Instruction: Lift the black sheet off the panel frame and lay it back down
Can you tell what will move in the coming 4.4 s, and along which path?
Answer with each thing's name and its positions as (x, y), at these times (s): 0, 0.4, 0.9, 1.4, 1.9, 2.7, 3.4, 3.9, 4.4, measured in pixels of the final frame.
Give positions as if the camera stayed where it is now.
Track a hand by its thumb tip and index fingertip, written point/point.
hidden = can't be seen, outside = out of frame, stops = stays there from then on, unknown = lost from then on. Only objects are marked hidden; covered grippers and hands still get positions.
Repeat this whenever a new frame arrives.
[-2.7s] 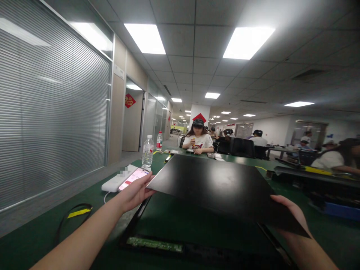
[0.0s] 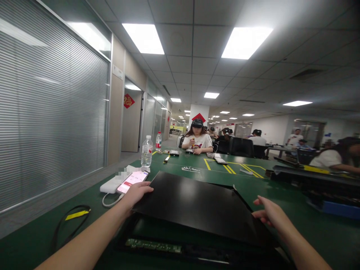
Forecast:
right hand: (257, 196)/(254, 202) (256, 196)/(254, 202) (254, 199)/(253, 204) (252, 203)/(252, 207) (252, 204)/(251, 208) (252, 207)/(251, 210) stops

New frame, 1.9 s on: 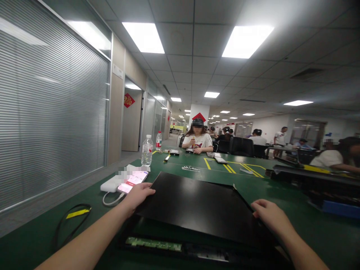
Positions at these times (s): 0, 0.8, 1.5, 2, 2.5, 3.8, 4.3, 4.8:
black sheet: (199, 202) (199, 203) (199, 203) (200, 203) (200, 204) (200, 209) stops
left hand: (157, 191)/(160, 187) (156, 192)/(159, 189) (157, 192)/(160, 188) (156, 192)/(159, 188) (155, 192)/(158, 188) (154, 197)/(154, 198) (152, 200)/(153, 201) (151, 200)/(151, 201)

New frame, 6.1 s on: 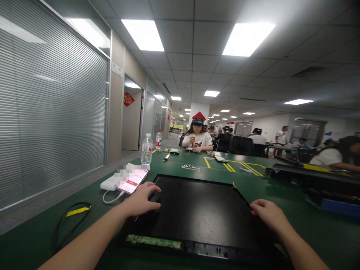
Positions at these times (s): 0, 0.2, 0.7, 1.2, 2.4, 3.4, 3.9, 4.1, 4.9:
left hand: (158, 206)/(160, 192) (157, 216)/(164, 194) (150, 237)/(168, 202) (151, 237)/(170, 203) (145, 236)/(168, 205) (151, 197)/(154, 189) (144, 197)/(153, 194) stops

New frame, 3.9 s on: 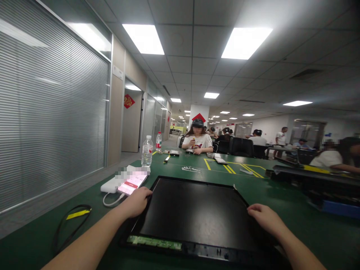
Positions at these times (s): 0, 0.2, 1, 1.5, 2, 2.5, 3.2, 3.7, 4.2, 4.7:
black sheet: (198, 209) (198, 209) (197, 209) (197, 209) (198, 209) (199, 206) (199, 202) stops
black panel frame with green circuit board: (198, 213) (198, 213) (198, 213) (198, 213) (198, 213) (198, 213) (199, 205) (199, 204) (200, 206) (199, 210)
left hand: (146, 199)/(154, 196) (145, 199)/(154, 196) (146, 199)/(155, 195) (146, 199)/(154, 195) (147, 198)/(154, 193) (146, 194)/(156, 189) (152, 184)/(150, 177) (152, 184)/(151, 175) (155, 187)/(152, 177) (157, 190)/(158, 183)

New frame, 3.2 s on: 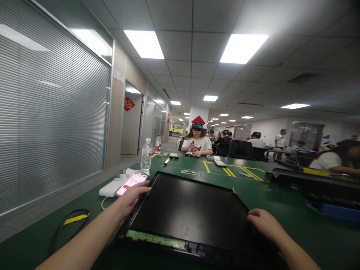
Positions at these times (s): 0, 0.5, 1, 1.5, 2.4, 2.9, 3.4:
left hand: (151, 189)/(149, 182) (150, 188)/(150, 179) (154, 191)/(151, 181) (155, 194)/(156, 187) (159, 195)/(159, 186) (159, 195)/(159, 186) (159, 193)/(162, 184)

